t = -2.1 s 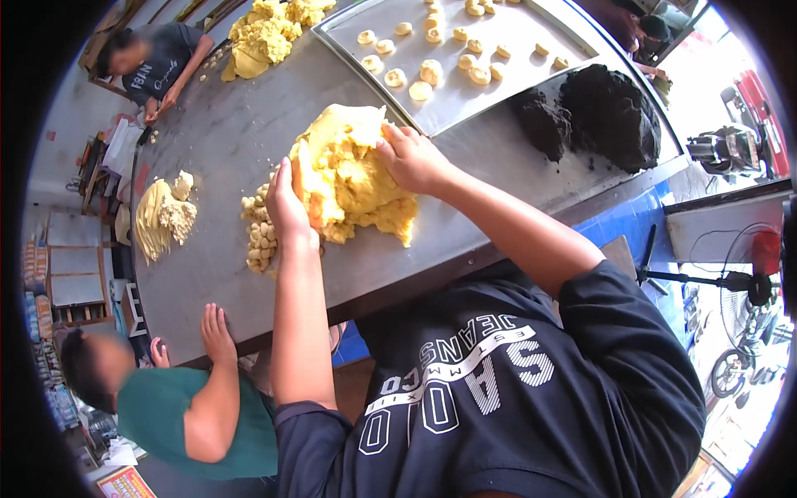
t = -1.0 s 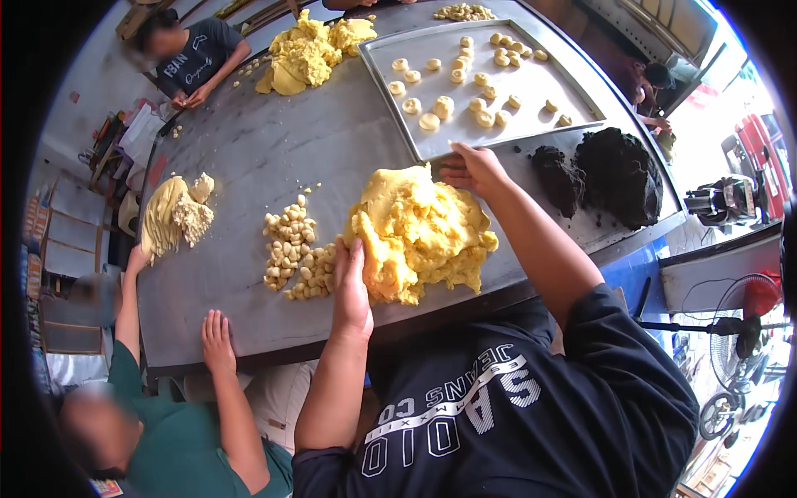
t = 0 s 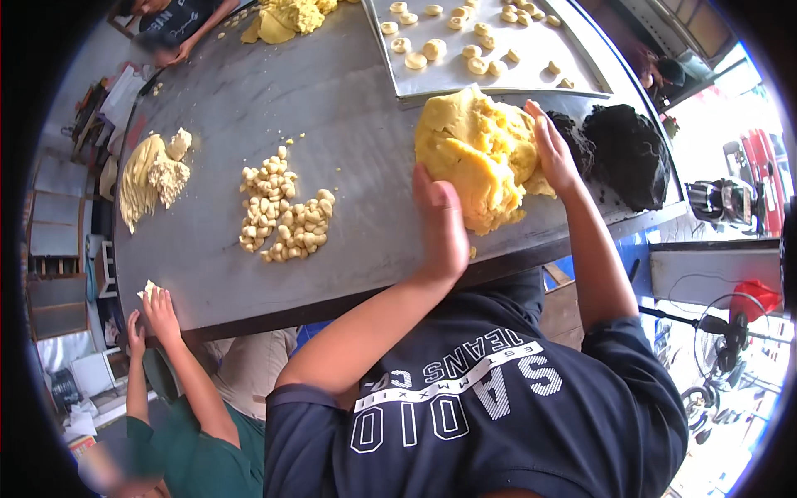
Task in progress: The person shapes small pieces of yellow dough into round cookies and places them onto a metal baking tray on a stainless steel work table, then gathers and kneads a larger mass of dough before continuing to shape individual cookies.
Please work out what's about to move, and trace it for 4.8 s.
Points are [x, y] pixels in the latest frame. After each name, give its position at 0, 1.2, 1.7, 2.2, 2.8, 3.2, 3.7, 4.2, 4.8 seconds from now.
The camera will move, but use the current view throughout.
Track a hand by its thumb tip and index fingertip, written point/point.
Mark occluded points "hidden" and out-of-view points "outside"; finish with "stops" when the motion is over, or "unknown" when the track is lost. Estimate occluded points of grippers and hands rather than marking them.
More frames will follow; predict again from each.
large yellow dough mass: [479, 156] [468, 158] [468, 158] [468, 158] [468, 158] [456, 156] [483, 151] [487, 156] [477, 149]
metal baking tray: [479, 40] [479, 40] [479, 40] [479, 40] [479, 34] [448, 38] [459, 64] stops
left hand: [433, 179]/[409, 158] [398, 163]/[387, 132] [397, 167]/[391, 132] [393, 191]/[390, 163] [383, 65]/[374, 77] [351, 82]/[342, 92] [485, 172]/[470, 117] [360, 246]/[359, 236] [351, 267]/[350, 259]
right hand: [530, 120]/[521, 106] [536, 126]/[540, 108] [534, 162]/[531, 142] [542, 160]/[543, 138] [515, 174]/[532, 149] [511, 171]/[530, 146] [472, 224]/[493, 152] [485, 230]/[509, 162] [482, 223]/[508, 165]

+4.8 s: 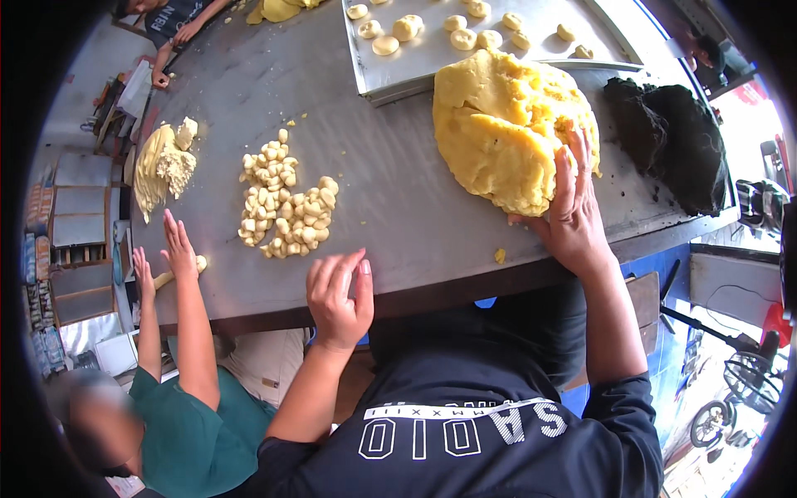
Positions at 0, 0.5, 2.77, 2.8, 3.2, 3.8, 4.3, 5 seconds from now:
pile of small dough pieces: [304, 219] [304, 219] [304, 219] [304, 219] [304, 219] [304, 219] [304, 219] [322, 208]
left hand: [361, 263]/[361, 253] [296, 77]/[267, 96] [303, 189]/[285, 175] [317, 184]/[296, 168] [333, 207]/[315, 187] [426, 231]/[402, 190] [311, 246]/[278, 231] [333, 191]/[296, 168]
right hand: [518, 218]/[551, 149] [507, 265]/[499, 253] [411, 221]/[410, 215] [416, 227]/[415, 220] [528, 247]/[517, 217] [503, 222]/[494, 207] [513, 237]/[496, 219] [493, 248]/[482, 237]

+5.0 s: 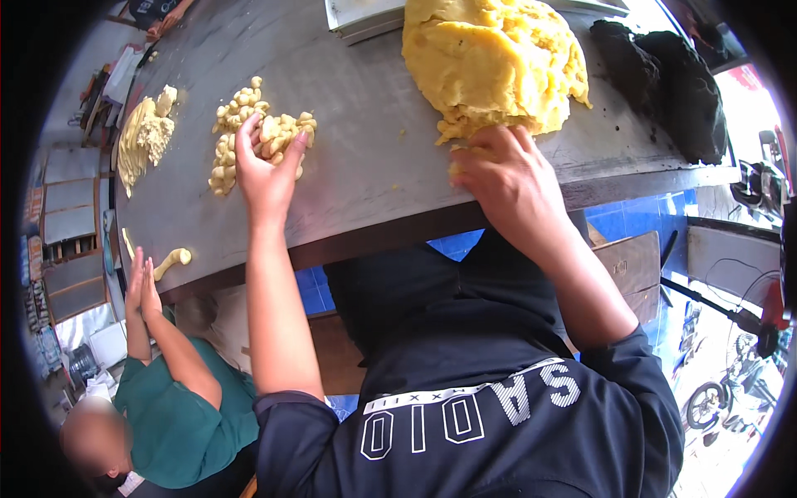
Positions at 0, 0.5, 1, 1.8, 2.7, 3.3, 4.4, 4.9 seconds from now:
pile of small dough pieces: [284, 139] [316, 147] stops
small pale dough piece: hidden hidden hidden [297, 183] [342, 174] [378, 196] hidden [366, 201]
pinch of yellow dough: [457, 171] [385, 183] [487, 159] [460, 160] [471, 165] [488, 165] [493, 149] [468, 164]
left hand: [301, 131]/[265, 114] [301, 140]/[271, 121] [429, 199]/[396, 139] [317, 185]/[293, 175] [342, 182]/[335, 175] [379, 198]/[370, 183] [411, 110]/[386, 127] [376, 112]/[371, 129]
right hand: [476, 178]/[463, 166] [409, 200]/[408, 197] [503, 180]/[480, 165] [474, 179]/[464, 164] [489, 186]/[475, 172] [498, 189]/[488, 177] [489, 177]/[481, 165] [475, 173]/[481, 165]

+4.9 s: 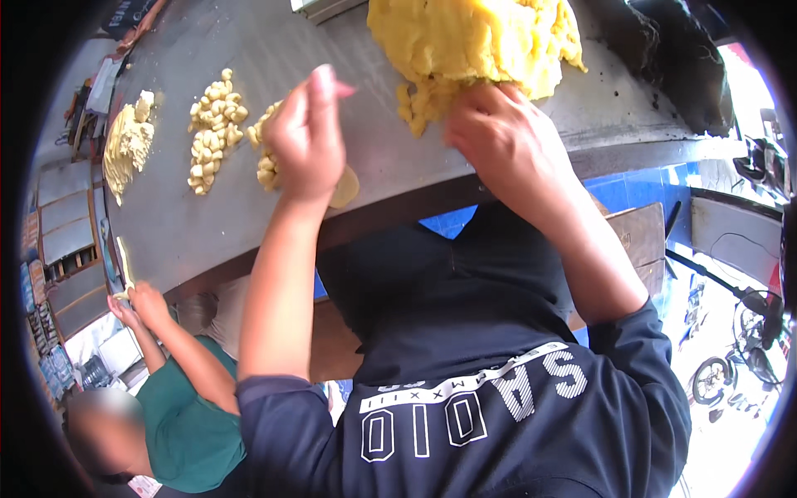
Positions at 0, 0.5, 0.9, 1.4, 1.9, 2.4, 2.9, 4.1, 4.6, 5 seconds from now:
small pale dough piece: [344, 187] [341, 188] [364, 147] [367, 178] [370, 201] [340, 162] [362, 175] hidden [354, 165] [357, 174]
pinch of yellow dough: [451, 139] [427, 158] [420, 147] [367, 173] hidden hidden hidden hidden hidden hidden
pinch of yellow dough: hidden hidden hidden hidden hidden hidden hidden hidden [429, 139] [399, 116]
left hand: [345, 92]/[343, 110] [329, 180]/[324, 177] [337, 145]/[331, 122] [392, 174]/[379, 152] [425, 201]/[388, 177] [323, 142]/[357, 149] [410, 194]/[380, 168] [335, 145]/[350, 172] [364, 168]/[359, 140] [351, 176]/[353, 134]
right hand: [460, 147]/[467, 139] [459, 175]/[432, 161] [432, 170]/[425, 144] [394, 198]/[385, 178] [383, 184]/[362, 157] [451, 153]/[441, 142] [433, 141]/[424, 131] [463, 162]/[448, 144] [467, 157]/[443, 142] [427, 136]/[422, 125]

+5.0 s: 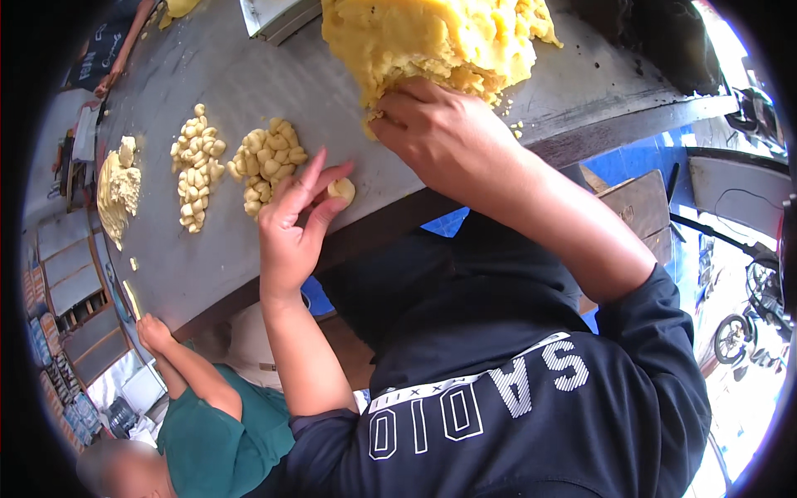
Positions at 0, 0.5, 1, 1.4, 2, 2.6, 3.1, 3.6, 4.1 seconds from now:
small pale dough piece: [340, 190] [346, 198] [337, 201] [341, 200] [325, 190] [325, 181] hidden hidden hidden
small pale dough piece: hidden hidden hidden hidden hidden hidden [251, 211] [235, 207] [207, 212]
pinch of yellow dough: [372, 124] [385, 146] [385, 154] [406, 142] [401, 133] [411, 130] [418, 149] [445, 129] [421, 146]
left hand: [335, 193]/[330, 151] [343, 197]/[329, 160] [332, 197]/[324, 192] [330, 159]/[323, 162] [345, 220]/[301, 180] [331, 177]/[284, 127] [268, 210]/[243, 205] [237, 207]/[228, 200] [206, 212]/[196, 202]
right hand: [404, 141]/[398, 131] [417, 162]/[398, 146] [402, 178]/[404, 175] [426, 159]/[409, 155] [415, 160]/[399, 142] [428, 161]/[415, 146] [436, 182]/[425, 165] [475, 146]/[456, 136] [456, 172]/[433, 162]

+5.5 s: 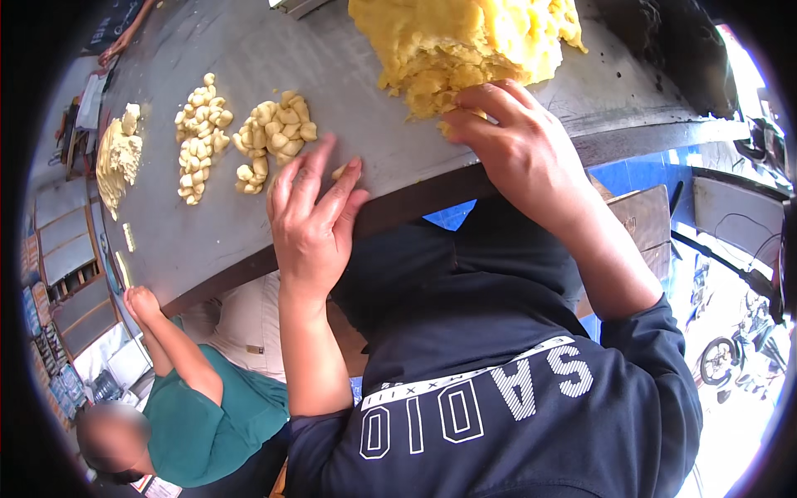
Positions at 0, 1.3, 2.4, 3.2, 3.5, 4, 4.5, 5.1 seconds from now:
small pale dough piece: [340, 173] [348, 176] [367, 149] [375, 192] [370, 201] [335, 157] [372, 190] [302, 176]
pinch of yellow dough: [450, 126] [441, 147] [381, 145] [376, 190] hidden hidden hidden hidden
left hand: [360, 192]/[353, 163] [331, 177]/[323, 177] [384, 192]/[367, 140] [421, 204]/[388, 177] [422, 199]/[388, 172] [359, 144]/[358, 144] [435, 222]/[390, 183] [280, 158]/[314, 180]
right hand: [465, 139]/[460, 124] [468, 159]/[452, 133] [404, 169]/[394, 150] [399, 200]/[377, 169] [387, 178]/[360, 143] [467, 139]/[448, 124] [388, 185]/[378, 140] [406, 131]/[406, 105]

